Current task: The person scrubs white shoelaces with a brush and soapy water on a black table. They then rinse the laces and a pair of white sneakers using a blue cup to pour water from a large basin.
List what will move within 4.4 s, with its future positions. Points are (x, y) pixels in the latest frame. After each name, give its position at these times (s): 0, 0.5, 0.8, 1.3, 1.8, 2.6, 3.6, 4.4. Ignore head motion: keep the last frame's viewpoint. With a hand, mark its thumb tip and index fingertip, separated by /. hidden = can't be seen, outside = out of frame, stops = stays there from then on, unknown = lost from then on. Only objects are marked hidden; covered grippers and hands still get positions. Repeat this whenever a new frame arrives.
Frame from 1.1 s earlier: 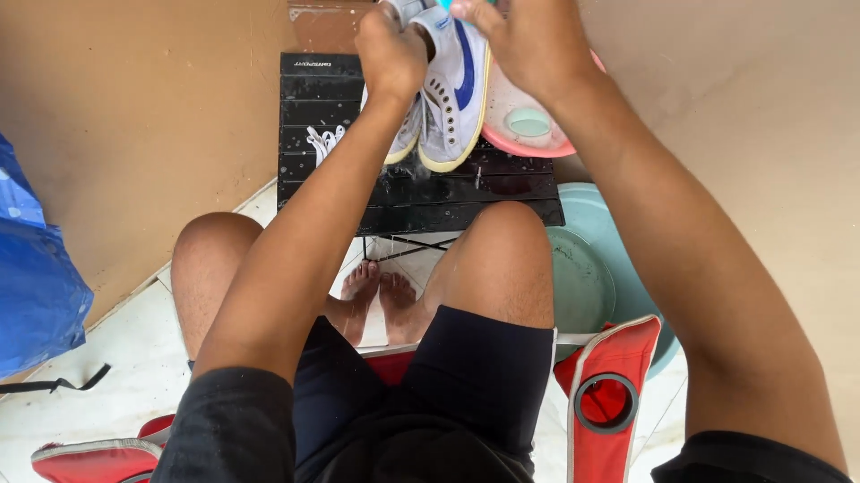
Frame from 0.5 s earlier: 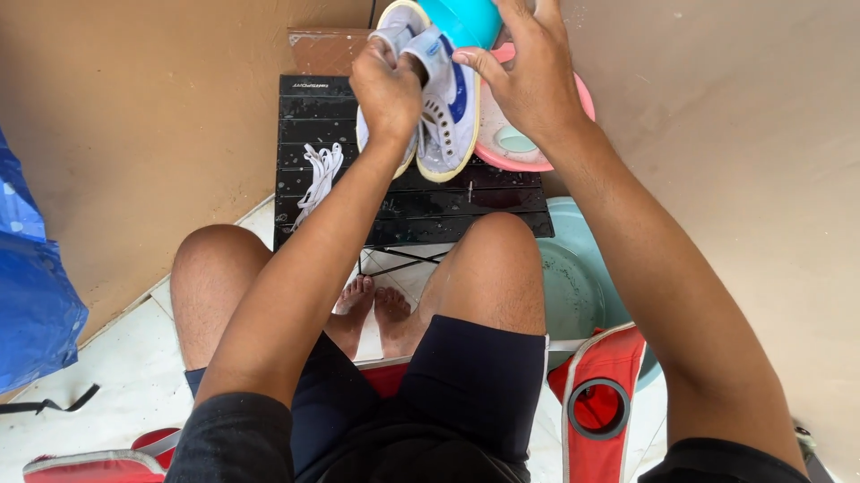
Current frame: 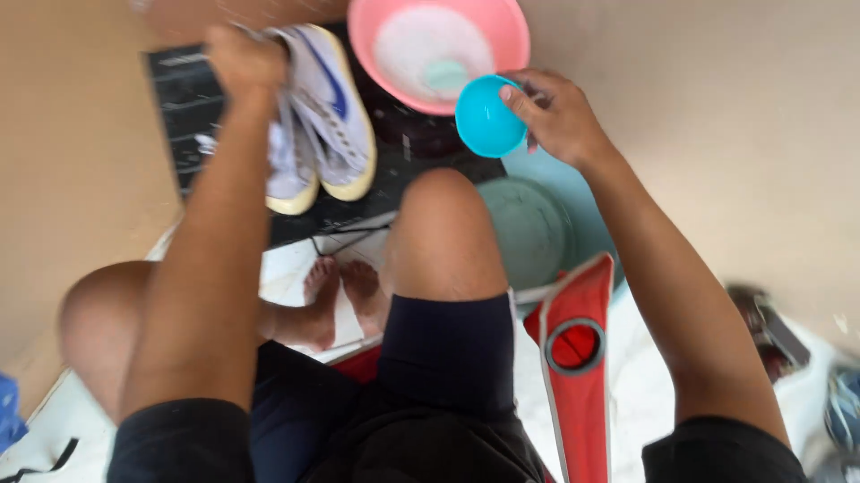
white high-top sneaker with blue swoosh: (285, 138) (271, 109) (286, 126) (286, 126) (286, 126) (278, 87) (265, 99) (265, 99)
white high-top sneaker with blue swoosh: (332, 114) (349, 103) (343, 109) (343, 109) (343, 109) (323, 75) (322, 82) (322, 82)
blue plastic cup: (490, 115) (512, 258) (506, 253) (509, 237) hidden hidden (519, 252) (519, 252)
bunch of white shoelaces: (207, 148) (207, 148) (207, 148) (207, 148) (207, 148) (207, 148) (237, 163) (283, 112)
left hand: (269, 38)/(254, 49) (363, 95)/(358, 53) (415, 177)/(434, 151) (439, 179)/(460, 162) (294, 113)/(226, 87) (258, 80)/(261, 82) (248, 175)/(242, 175) (288, 114)/(285, 100)
right hand: (502, 94)/(500, 93) (523, 245)/(519, 258) (518, 254)/(515, 261) (522, 253)/(514, 257) (402, 107)/(403, 107) (313, 75)/(318, 69) (295, 146)/(278, 123) (303, 108)/(306, 105)

